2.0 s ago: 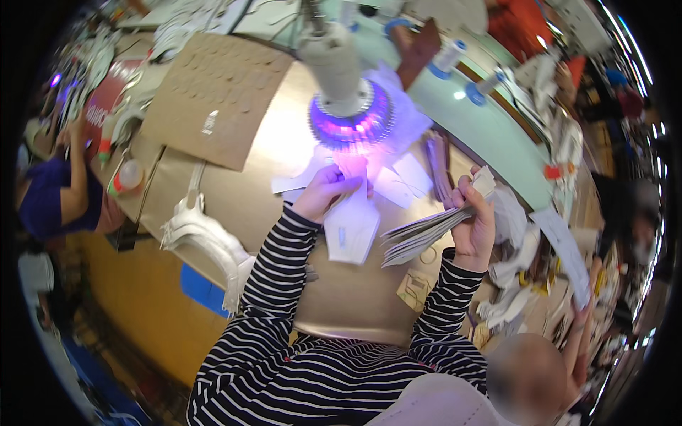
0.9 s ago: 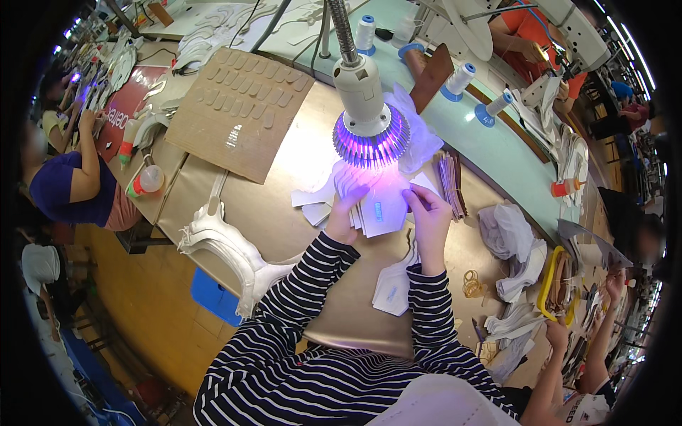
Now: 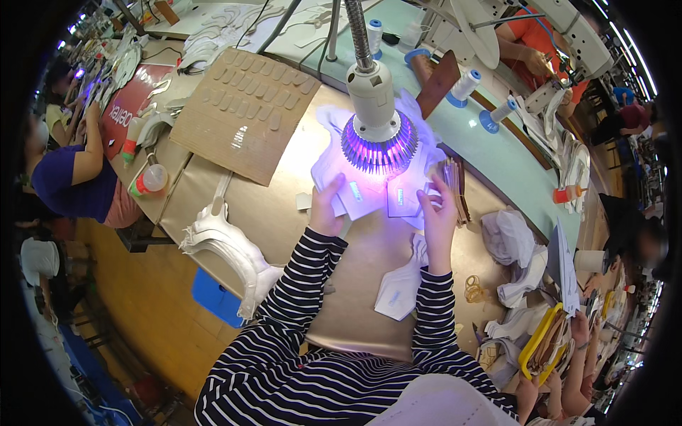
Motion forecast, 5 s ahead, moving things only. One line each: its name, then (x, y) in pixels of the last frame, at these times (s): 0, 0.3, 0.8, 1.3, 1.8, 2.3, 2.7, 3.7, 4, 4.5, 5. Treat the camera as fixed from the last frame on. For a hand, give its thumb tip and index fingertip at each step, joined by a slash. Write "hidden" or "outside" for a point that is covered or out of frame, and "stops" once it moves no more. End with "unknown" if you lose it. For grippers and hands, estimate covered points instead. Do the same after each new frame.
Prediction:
stack of white fabric pieces: (352, 186) (369, 193) (375, 199) (374, 198) (379, 200) (376, 193) (353, 184) (395, 241) (359, 176) (466, 223) (470, 249)
yellow cut-out template: hidden hidden hidden hidden hidden hidden hidden (430, 319) (429, 322) (430, 340) (428, 335)
left hand: (342, 177)/(340, 159) (346, 179)/(350, 162) (359, 184)/(362, 169) (348, 176)/(360, 167) (355, 185)/(358, 174) (358, 182)/(358, 174) (340, 170)/(345, 164) (361, 232)/(359, 221) (346, 170)/(332, 145) (434, 214)/(433, 189) (431, 239)/(441, 207)
right hand: (422, 187)/(429, 177) (402, 192)/(403, 184) (402, 191)/(405, 184) (400, 191)/(402, 178) (411, 192)/(417, 179) (414, 195)/(422, 179) (442, 197)/(460, 183) (419, 316)/(440, 292) (419, 318)/(439, 293) (420, 323)/(434, 301) (426, 328)/(430, 326)

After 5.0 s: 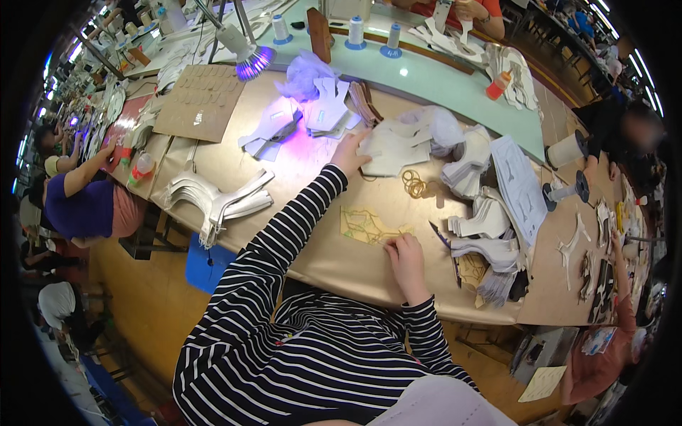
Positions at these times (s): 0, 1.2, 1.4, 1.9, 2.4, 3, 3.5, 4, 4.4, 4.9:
white fabric piece with label: hidden (348, 225) (324, 229) hidden hidden hidden hidden hidden hidden hidden
yellow cut-out template: (364, 226) (383, 205) (349, 227) stops
thin white marking pen: hidden hidden (391, 246) (396, 245) (397, 240) (405, 242) (402, 241) (402, 236) stops
left hand: (368, 160)/(367, 128) (325, 219)/(326, 204) (312, 222)/(312, 207) (338, 250)/(339, 236) (341, 251)/(339, 234) (340, 248)/(337, 234) (340, 249)/(338, 234) (340, 248)/(338, 233) (353, 257)/(341, 234) (357, 260)/(341, 234)
right hand: (388, 246)/(391, 242) (408, 229)/(415, 223) (381, 238)/(384, 231) (389, 240)/(389, 231) (392, 239)/(392, 229) (399, 236)/(399, 226) stops

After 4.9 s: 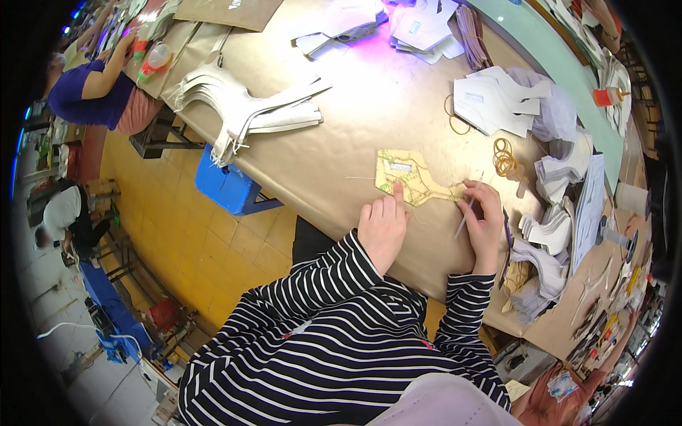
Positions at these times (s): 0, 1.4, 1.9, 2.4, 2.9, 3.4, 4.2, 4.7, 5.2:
thin white marking pen: (468, 208) (465, 211) (464, 211) (466, 209) (472, 211) (417, 158) (420, 161) (441, 160) (441, 166)
left hand: (405, 217)/(399, 182) (391, 216)/(412, 192) (391, 213)/(412, 192) (397, 213)/(414, 192) (407, 211)/(428, 183) (409, 212)/(424, 188) (410, 216)/(422, 192) (409, 214)/(424, 187) (408, 213)/(426, 185)
right hand: (461, 205)/(468, 193) (461, 204)/(465, 192) (459, 205)/(466, 191) (460, 204)/(465, 190) (466, 201)/(472, 184) (413, 160)/(408, 154) (407, 166)/(403, 155) (423, 165)/(422, 157) (425, 166)/(423, 157)

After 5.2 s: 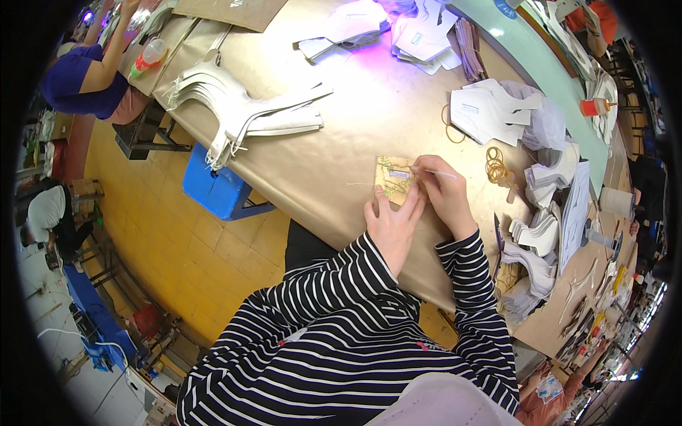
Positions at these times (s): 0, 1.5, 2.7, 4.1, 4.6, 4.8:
thin white marking pen: (436, 173) (404, 177) (455, 191) (445, 207) (436, 205) (441, 201)
right hand: (420, 172)/(419, 164) (397, 193)/(395, 184) (434, 190)/(435, 185) (431, 205)/(430, 200) (419, 209)/(419, 203) (425, 205)/(425, 200)

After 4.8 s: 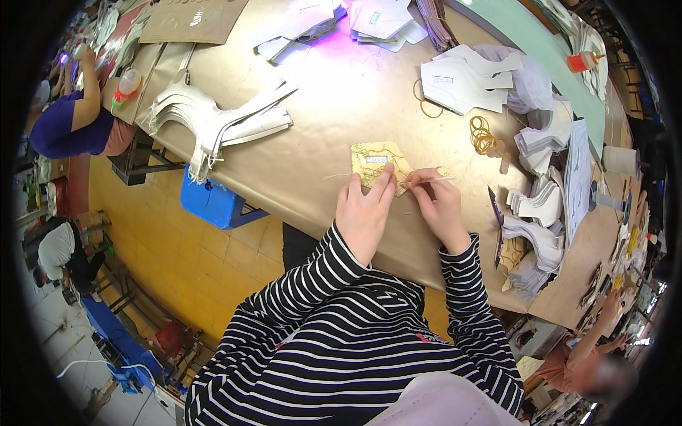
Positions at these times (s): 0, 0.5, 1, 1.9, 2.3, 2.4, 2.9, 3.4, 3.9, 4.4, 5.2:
yellow cut-out template: (382, 165) (381, 165) (381, 165) (379, 165) (378, 164) (378, 165) (378, 165) (379, 164) (379, 164) (381, 164) (462, 128)
thin white marking pen: (428, 181) (441, 180) (453, 186) (436, 185) (443, 185) (449, 186) (462, 188) (465, 195) (473, 192) (448, 211) hidden
left hand: (378, 202)/(390, 175) (377, 202)/(391, 175) (379, 205)/(405, 177) (379, 205)/(402, 178) (377, 204)/(401, 178) (378, 204)/(400, 177) (385, 200)/(418, 175) (385, 202)/(417, 176) (384, 200)/(418, 176) (377, 200)/(400, 168) (356, 33)/(345, 24)
right hand: (413, 187)/(411, 183) (424, 183)/(423, 180) (434, 183)/(435, 181) (421, 187)/(420, 182) (430, 184)/(428, 180) (437, 185)/(435, 181) (442, 185)/(442, 181) (447, 189)/(447, 188) (451, 187)/(452, 185) (434, 188)/(433, 176) (465, 180)/(477, 181)

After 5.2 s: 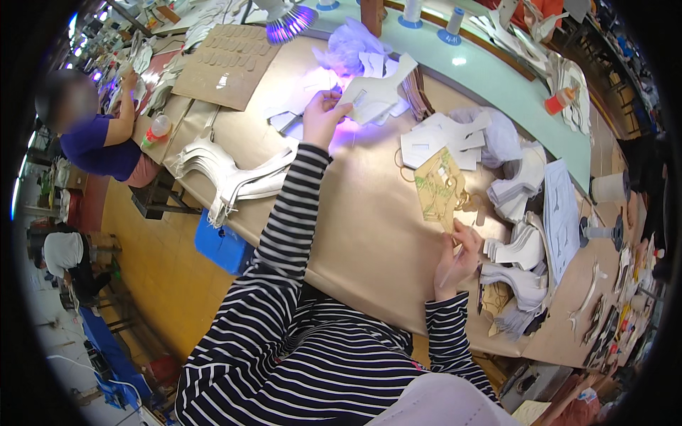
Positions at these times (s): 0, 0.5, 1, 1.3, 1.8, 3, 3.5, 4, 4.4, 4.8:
white fabric piece with label: hidden (433, 141) (428, 156) (374, 216) (372, 196) hidden hidden hidden hidden hidden
yellow cut-out template: (440, 187) (453, 188) (472, 194) (416, 204) (373, 218) stops
thin white marking pen: hidden hidden hidden hidden (425, 254) (436, 249) stops
left hand: (349, 109)/(341, 101) (421, 161)/(409, 131) (404, 159)/(404, 144) (355, 204)/(361, 182) (356, 245)/(361, 227) (358, 239)/(353, 215) stops
right hand: (445, 234)/(454, 234) (452, 235)/(461, 235) (460, 237)/(472, 241) (438, 241)/(447, 238) (409, 241)/(409, 230) (419, 243)/(423, 229) stops

